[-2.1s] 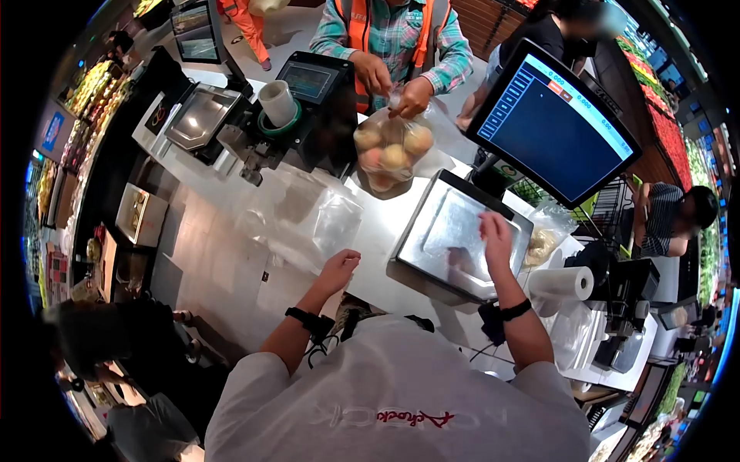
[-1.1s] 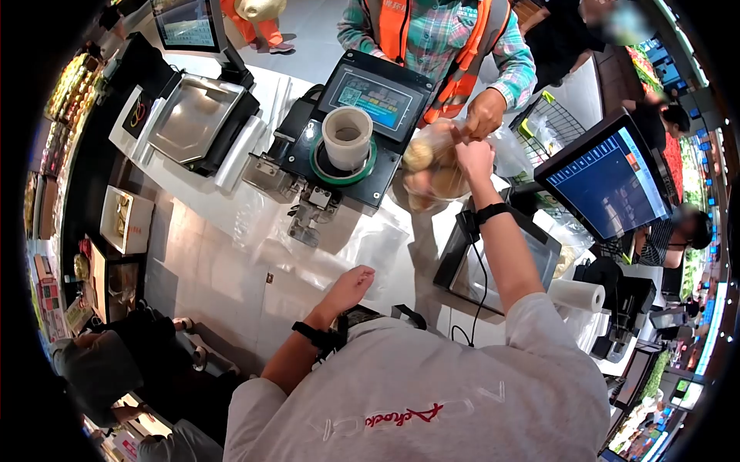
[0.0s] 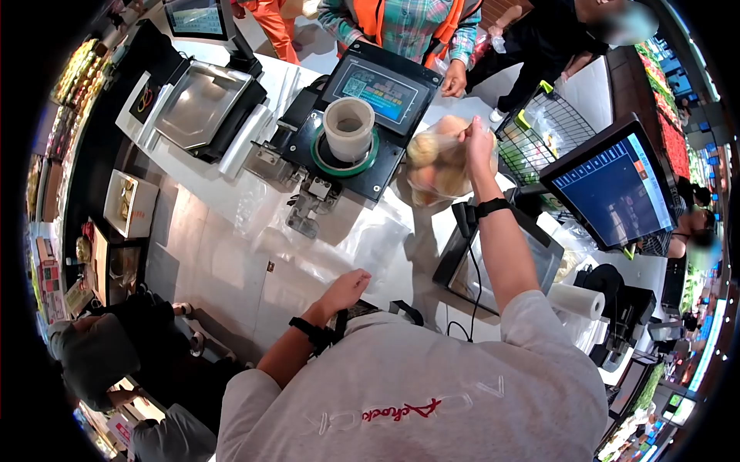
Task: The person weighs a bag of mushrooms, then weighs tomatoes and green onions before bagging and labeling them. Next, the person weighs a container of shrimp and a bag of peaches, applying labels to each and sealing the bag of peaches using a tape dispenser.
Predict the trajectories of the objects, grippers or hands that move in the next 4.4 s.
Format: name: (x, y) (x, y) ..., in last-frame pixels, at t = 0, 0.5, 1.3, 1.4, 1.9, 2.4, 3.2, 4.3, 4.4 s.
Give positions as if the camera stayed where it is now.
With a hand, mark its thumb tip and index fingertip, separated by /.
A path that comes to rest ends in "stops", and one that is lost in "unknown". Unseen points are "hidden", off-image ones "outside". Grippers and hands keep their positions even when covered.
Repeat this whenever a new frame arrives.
clear plastic bag of peaches: (444, 163) (439, 162) (441, 178) (442, 181) (494, 234) (538, 276) (551, 291) stops
left hand: (367, 281)/(368, 278) (367, 275)/(368, 272) (391, 219)/(396, 222) (389, 215)/(398, 218) (444, 223)/(464, 227) (515, 262)/(525, 269) (562, 299)/(575, 279) (573, 306)/(588, 268) (581, 301)/(593, 269)
right hand: (477, 115)/(467, 134) (488, 119)/(482, 136) (512, 137)/(506, 156) (518, 142)/(513, 163) (602, 215)/(593, 248) (628, 266)/(618, 288) (617, 279)/(609, 281) (597, 286)/(596, 280) (596, 286)/(595, 281)

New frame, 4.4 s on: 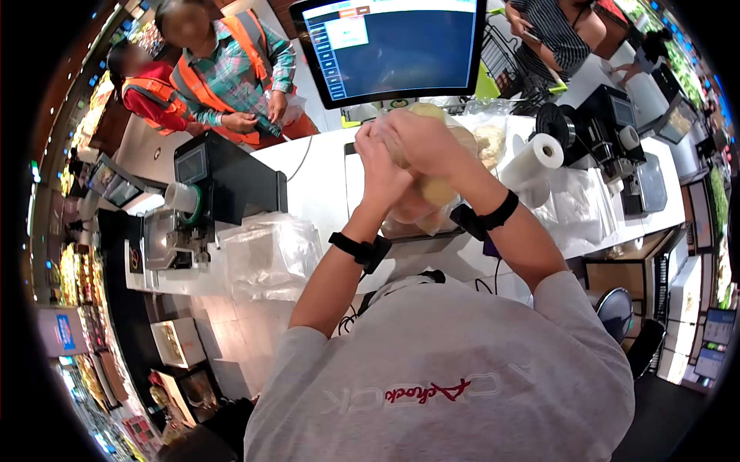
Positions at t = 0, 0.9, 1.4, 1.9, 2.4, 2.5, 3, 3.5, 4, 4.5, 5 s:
small white price label: hidden hidden hidden hidden hidden hidden hidden hidden (482, 197) (451, 180) hidden
left hand: (423, 158)/(387, 122) (412, 143)/(412, 132) (357, 126)/(356, 100) (355, 73)/(346, 72) (360, 66)/(347, 62) (347, 67)/(337, 58) (321, 184)/(316, 175) (345, 188)/(340, 178) (412, 169)/(360, 126) (405, 124)/(410, 127) (407, 122)/(414, 127)
right hand: (390, 132)/(390, 128) (480, 131)/(474, 117) (496, 128)/(478, 120) (500, 163)/(485, 157) (503, 169)/(487, 163) (506, 168)/(492, 162) (489, 223)/(488, 221) (470, 232)/(471, 229) (494, 198)/(493, 200) (464, 174)/(460, 176) (424, 160)/(437, 117)

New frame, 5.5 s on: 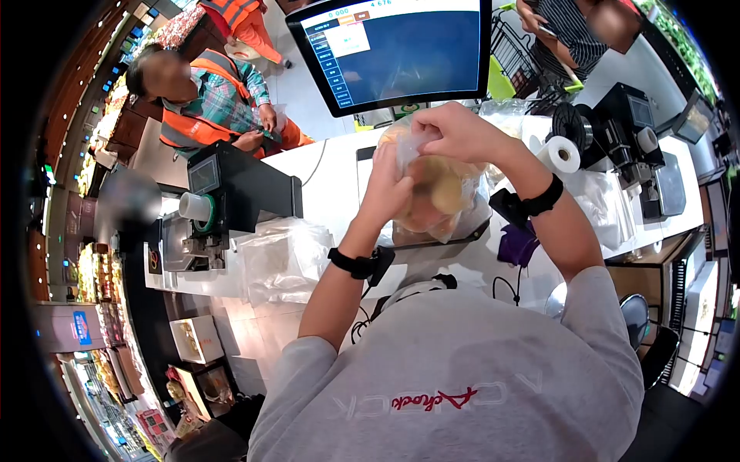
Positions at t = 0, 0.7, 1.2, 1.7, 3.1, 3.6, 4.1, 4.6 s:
left hand: (413, 171)/(406, 142) (415, 155)/(398, 124) (427, 160)/(405, 120) (423, 134)/(425, 132) (413, 139)/(421, 140) (390, 121)/(418, 135) (426, 133)/(432, 159) (429, 126)/(432, 147)
right hand: (426, 151)/(425, 137) (413, 142)/(416, 132) (402, 139)/(405, 134) (421, 161)/(404, 122) (412, 133)/(405, 121) (422, 114)/(414, 120) (478, 199)/(480, 191) (455, 166)/(443, 170)

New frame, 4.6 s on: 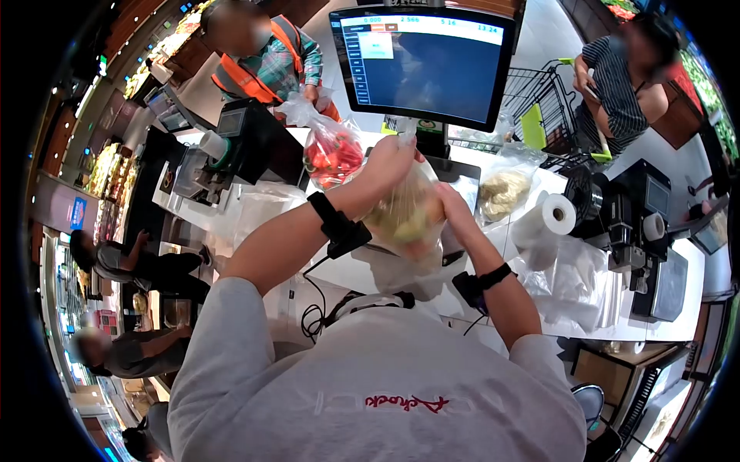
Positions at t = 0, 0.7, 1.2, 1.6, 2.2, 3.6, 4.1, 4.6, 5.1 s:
clear plastic bag of peaches: (405, 208) (366, 177) (355, 177) (358, 197) (375, 210) (360, 224) (304, 233) (269, 227) (253, 220)
small white price label: hidden hidden hidden (390, 186) (406, 204) (396, 234) (323, 269) (270, 260) (242, 248)
left hand: (414, 138)/(414, 159) (333, 141)/(344, 157) (314, 138)/(326, 150) (342, 139)/(349, 154) (351, 153)/(361, 167) (332, 193)/(324, 218) (264, 206)/(258, 232) (229, 205)/(224, 223) (223, 194)/(219, 205)
right hand: (436, 185)/(427, 186) (393, 183)/(393, 175) (349, 139)/(350, 127) (403, 184)/(402, 168) (416, 203)/(417, 198) (391, 172)/(374, 180) (365, 202)/(352, 211) (311, 216)/(297, 216) (294, 216)/(283, 213)

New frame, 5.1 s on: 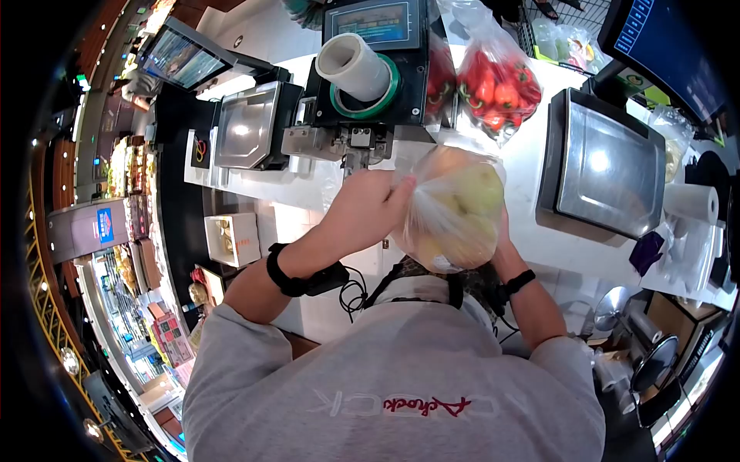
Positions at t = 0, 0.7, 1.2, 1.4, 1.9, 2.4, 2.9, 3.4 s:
clear plastic bag of peaches: (452, 210) (427, 207) (424, 200) (421, 200) (418, 199) (430, 204) (431, 199) (416, 193)
small white price label: (443, 263) (420, 255) (413, 247) (408, 247) (411, 248) (429, 252) (419, 249) (411, 246)
left hand: (414, 179)/(393, 199) (382, 162)/(359, 179) (362, 161)/(345, 178) (361, 159)/(344, 176) (360, 157)/(339, 176) (378, 165)/(359, 181) (366, 162)/(348, 179) (357, 160)/(341, 181)
right hand: (498, 187)/(468, 179) (482, 191)/(454, 185) (480, 188)/(452, 184) (473, 188)/(450, 184) (473, 186)/(449, 183) (482, 190)/(459, 187) (482, 194)/(459, 189) (467, 181)/(447, 182)

